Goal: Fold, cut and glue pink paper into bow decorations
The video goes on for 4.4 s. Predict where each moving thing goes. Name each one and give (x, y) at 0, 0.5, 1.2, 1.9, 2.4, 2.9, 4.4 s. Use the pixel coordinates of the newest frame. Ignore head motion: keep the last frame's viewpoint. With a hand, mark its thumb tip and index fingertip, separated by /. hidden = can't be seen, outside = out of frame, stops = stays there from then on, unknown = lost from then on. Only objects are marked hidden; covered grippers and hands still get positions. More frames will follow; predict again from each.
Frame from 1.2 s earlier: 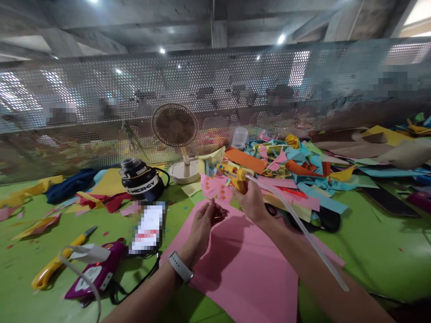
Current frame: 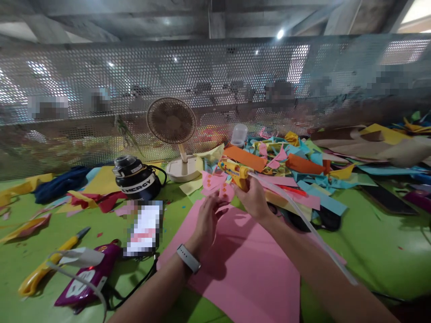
yellow hot glue gun: (238, 173) (241, 174) (242, 171) (317, 133) (311, 139) (300, 176) (336, 228)
pink paper bow with orange dots: (217, 186) (221, 186) (222, 182) (188, 119) hidden hidden hidden
left hand: (221, 194)/(221, 195) (224, 196)/(222, 196) (225, 188)/(225, 191) (199, 125)/(201, 125) (232, 164)/(232, 169) (226, 206)/(222, 212) (241, 277)/(231, 223)
right hand: (232, 184)/(236, 178) (236, 182)/(240, 177) (238, 180)/(241, 174) (298, 147)/(317, 136) (294, 147)/(314, 133) (306, 190)/(305, 169) (354, 240)/(340, 208)

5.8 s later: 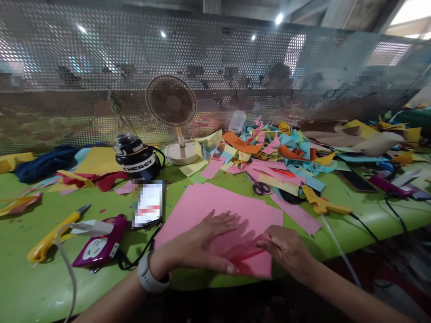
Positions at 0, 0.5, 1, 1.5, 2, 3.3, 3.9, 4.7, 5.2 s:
pink paper sheet: (226, 229) (231, 216) (237, 218) (235, 212) (236, 214) (228, 199) stops
left hand: (234, 270)/(243, 222) (213, 231)/(223, 230) (214, 219)/(199, 223) (217, 211)/(202, 212) (212, 195)/(204, 203) (204, 180)/(202, 186) (203, 180)/(201, 180) stops
right hand: (259, 243)/(271, 255) (284, 248)/(274, 244) (264, 211)/(266, 213) (241, 196)/(246, 188) (241, 193)/(246, 191) (244, 175)/(250, 181) (245, 175)/(250, 179) (247, 172)/(254, 181) (247, 171)/(255, 181)

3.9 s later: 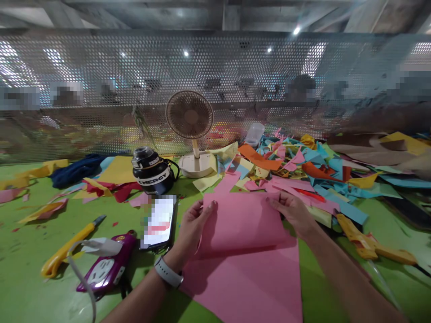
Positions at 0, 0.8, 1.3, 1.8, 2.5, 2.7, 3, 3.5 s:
pink paper sheet: (241, 223) (243, 224) (241, 223) (242, 223) (242, 224) (243, 225) (244, 225) (243, 239)
left hand: (218, 204)/(215, 201) (217, 204)/(213, 205) (215, 203)/(214, 204) (216, 204)/(214, 204) (214, 203)/(213, 205) (215, 204)/(214, 205) (214, 203)/(214, 205) (217, 216)/(203, 225)
right hand: (265, 200)/(271, 204) (268, 196)/(276, 207) (268, 196)/(277, 206) (268, 196)/(277, 206) (269, 196)/(281, 207) (269, 196)/(281, 206) (268, 196)/(276, 206) (261, 215)/(274, 221)

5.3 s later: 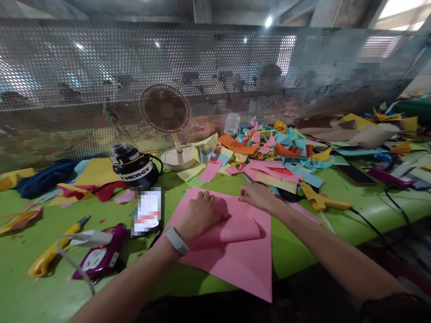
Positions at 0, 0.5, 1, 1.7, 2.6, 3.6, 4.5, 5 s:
left hand: (230, 218)/(214, 205) (229, 235)/(213, 205) (222, 239)/(215, 208) (222, 240)/(212, 206) (205, 243)/(193, 214) (234, 240)/(216, 254) (239, 255)/(215, 264) (198, 258)/(170, 269)
right hand: (241, 199)/(242, 198) (242, 198)/(243, 198) (200, 226)/(209, 202) (205, 230)/(214, 205) (241, 235)/(245, 209) (253, 241)/(254, 210) unknown

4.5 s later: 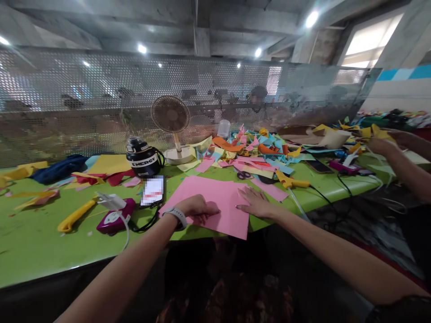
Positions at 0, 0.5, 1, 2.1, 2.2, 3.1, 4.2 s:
red utility knife: (261, 164) (261, 164) (261, 164) (261, 164) (261, 164) (261, 164) (265, 151)
left hand: (225, 214)/(207, 220) (193, 216)/(171, 225) (188, 216)/(166, 222) (217, 213)/(215, 195) (214, 212)/(214, 196) (221, 203)/(217, 188) (221, 204)/(216, 188)

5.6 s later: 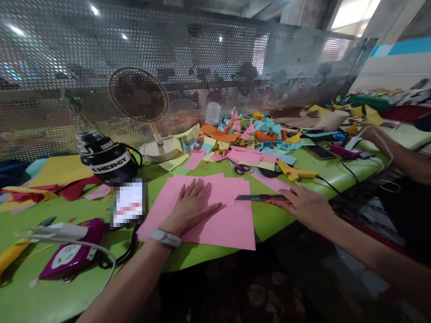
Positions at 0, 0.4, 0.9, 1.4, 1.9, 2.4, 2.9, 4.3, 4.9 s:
pink paper sheet: hidden (202, 196) (202, 197) (203, 196) (202, 196) (202, 196) (202, 196) (212, 194) (209, 194)
red utility knife: (266, 198) (265, 200) (260, 201) (266, 201) (266, 199) (261, 200) (255, 199) (262, 196) (248, 199)
right hand: (275, 202)/(279, 193) (273, 203)/(276, 194) (266, 204)/(270, 195) (274, 205)/(276, 194) (274, 204)/(276, 193) (268, 202)/(271, 194) (261, 201)/(259, 191) (266, 198)/(264, 190) (255, 202)/(251, 193)

